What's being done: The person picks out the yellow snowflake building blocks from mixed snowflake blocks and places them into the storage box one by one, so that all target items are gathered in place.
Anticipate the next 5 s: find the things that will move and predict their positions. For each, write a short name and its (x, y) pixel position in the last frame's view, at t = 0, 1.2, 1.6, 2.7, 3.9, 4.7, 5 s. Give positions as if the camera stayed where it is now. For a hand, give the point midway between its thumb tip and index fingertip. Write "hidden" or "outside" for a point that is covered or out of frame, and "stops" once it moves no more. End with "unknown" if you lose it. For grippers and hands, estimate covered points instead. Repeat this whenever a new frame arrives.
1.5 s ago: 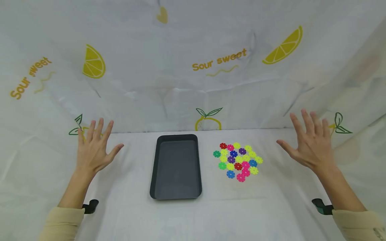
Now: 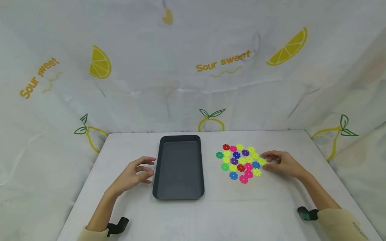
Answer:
yellow snowflake block: (262, 162) (262, 162) (263, 162) (264, 163) (263, 158) (250, 150) (239, 149)
right hand: (268, 161) (268, 164) (268, 164) (269, 165) (269, 159) (254, 152) (243, 152)

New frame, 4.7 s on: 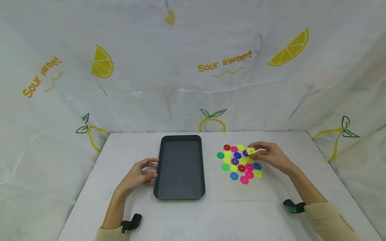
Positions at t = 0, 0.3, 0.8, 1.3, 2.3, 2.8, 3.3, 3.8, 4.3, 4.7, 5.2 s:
dark gray rectangular tray: (180, 167) (180, 167) (180, 167) (180, 167) (180, 167) (181, 167) (185, 168) stops
yellow snowflake block: (251, 151) (240, 150) (221, 148) (206, 147) (181, 143) (177, 143) (175, 143) (175, 144) (175, 146) stops
left hand: (161, 169) (161, 169) (161, 169) (161, 169) (161, 169) (163, 169) (166, 169) (170, 170) stops
right hand: (255, 153) (244, 152) (226, 151) (210, 150) (185, 145) (180, 145) (179, 144) (179, 145) (179, 148) (178, 148) (176, 149)

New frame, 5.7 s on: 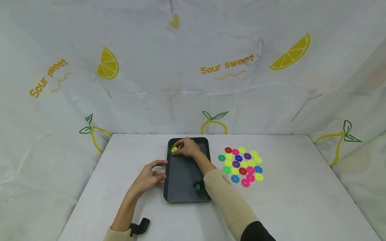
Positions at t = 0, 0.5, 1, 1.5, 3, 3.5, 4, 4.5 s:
right hand: (177, 150) (177, 151) (178, 151) (182, 143) (235, 138) (251, 144) (258, 150) (258, 153)

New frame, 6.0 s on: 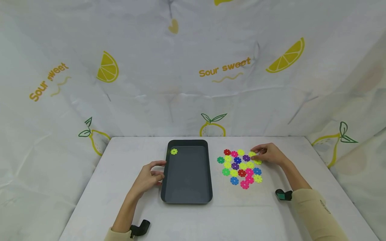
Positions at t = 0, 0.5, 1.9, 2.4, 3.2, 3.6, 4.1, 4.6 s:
yellow snowflake block: (253, 154) (253, 154) (253, 151) (246, 146) (226, 142) (214, 143) (196, 143) (182, 147)
right hand: (257, 156) (256, 155) (257, 151) (250, 146) (230, 144) (218, 144) (201, 145) (186, 148)

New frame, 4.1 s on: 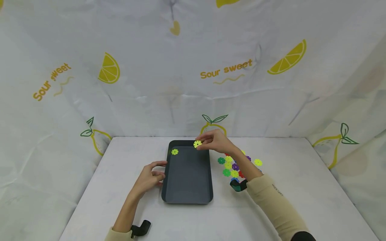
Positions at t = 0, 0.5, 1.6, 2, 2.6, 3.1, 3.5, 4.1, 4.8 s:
yellow snowflake block: (197, 144) (183, 147) (175, 159) stops
right hand: (202, 145) (187, 148) (178, 160) (178, 159) (179, 160) (183, 153) (189, 148) (214, 144) (239, 149)

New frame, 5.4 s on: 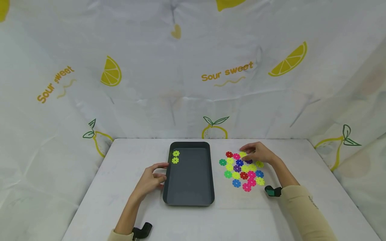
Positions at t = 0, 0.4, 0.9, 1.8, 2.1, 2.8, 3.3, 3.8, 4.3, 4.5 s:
yellow snowflake block: (243, 155) (243, 155) (243, 154) (243, 154) (242, 152) (239, 147) (228, 144) (212, 144) (197, 146) (191, 148)
right hand: (246, 155) (247, 155) (247, 155) (247, 155) (248, 154) (244, 147) (233, 143) (217, 143) (201, 148) (196, 149)

